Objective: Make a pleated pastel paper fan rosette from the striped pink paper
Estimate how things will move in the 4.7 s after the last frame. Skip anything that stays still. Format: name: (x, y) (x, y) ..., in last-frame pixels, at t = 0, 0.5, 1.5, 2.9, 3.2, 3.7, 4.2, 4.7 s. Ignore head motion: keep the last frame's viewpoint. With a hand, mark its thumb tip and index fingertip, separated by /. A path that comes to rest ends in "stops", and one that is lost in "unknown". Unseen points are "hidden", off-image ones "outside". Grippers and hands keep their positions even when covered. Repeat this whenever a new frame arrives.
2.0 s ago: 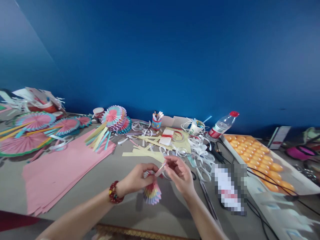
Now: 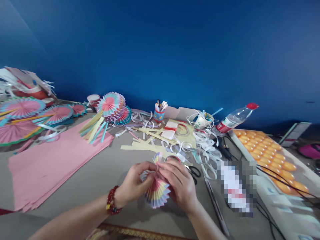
pleated pastel striped paper fan: (158, 183) (156, 184) (156, 186) (159, 184) (160, 185) (161, 180) stops
left hand: (152, 174)/(158, 173) (152, 173)/(155, 174) (153, 176)/(158, 176) (154, 177)/(160, 175) (154, 179)/(161, 176) (155, 181)/(162, 175) (154, 174)/(158, 173) (155, 177)/(160, 178)
right hand: (164, 179)/(157, 171) (163, 181)/(155, 170) (165, 178)/(156, 175) (164, 177)/(162, 178) (163, 176)/(162, 178) (167, 177)/(164, 176) (165, 174)/(162, 177) (165, 174)/(163, 180)

